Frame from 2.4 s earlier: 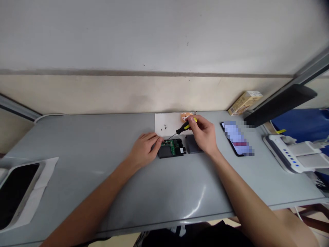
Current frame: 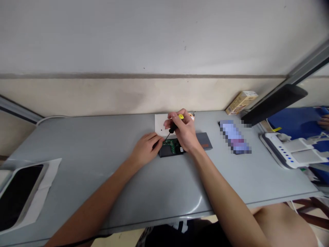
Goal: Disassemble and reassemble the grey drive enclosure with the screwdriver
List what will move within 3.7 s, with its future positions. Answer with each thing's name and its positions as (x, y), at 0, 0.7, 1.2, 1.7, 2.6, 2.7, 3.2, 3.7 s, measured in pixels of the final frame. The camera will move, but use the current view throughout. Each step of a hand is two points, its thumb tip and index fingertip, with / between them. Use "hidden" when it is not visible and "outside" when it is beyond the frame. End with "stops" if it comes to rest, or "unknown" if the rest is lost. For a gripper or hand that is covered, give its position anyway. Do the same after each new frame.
black and yellow screwdriver: (173, 128) (176, 127) (175, 127) (175, 129) (178, 130) (174, 129) (206, 144) (194, 146)
grey drive enclosure cover: (200, 142) (200, 142) (200, 142) (200, 142) (200, 142) (200, 142) (196, 143) (185, 146)
left hand: (162, 140)/(164, 142) (163, 140)/(164, 142) (163, 140)/(164, 142) (163, 140)/(164, 142) (163, 142)/(165, 142) (163, 143)/(165, 143) (162, 159)/(169, 141) (162, 157)/(167, 138)
right hand: (173, 113)/(176, 119) (182, 109)/(177, 117) (183, 109)/(176, 116) (180, 110)/(177, 117) (179, 115)/(179, 121) (176, 117)/(171, 119) (200, 151)/(196, 134) (188, 154)/(184, 141)

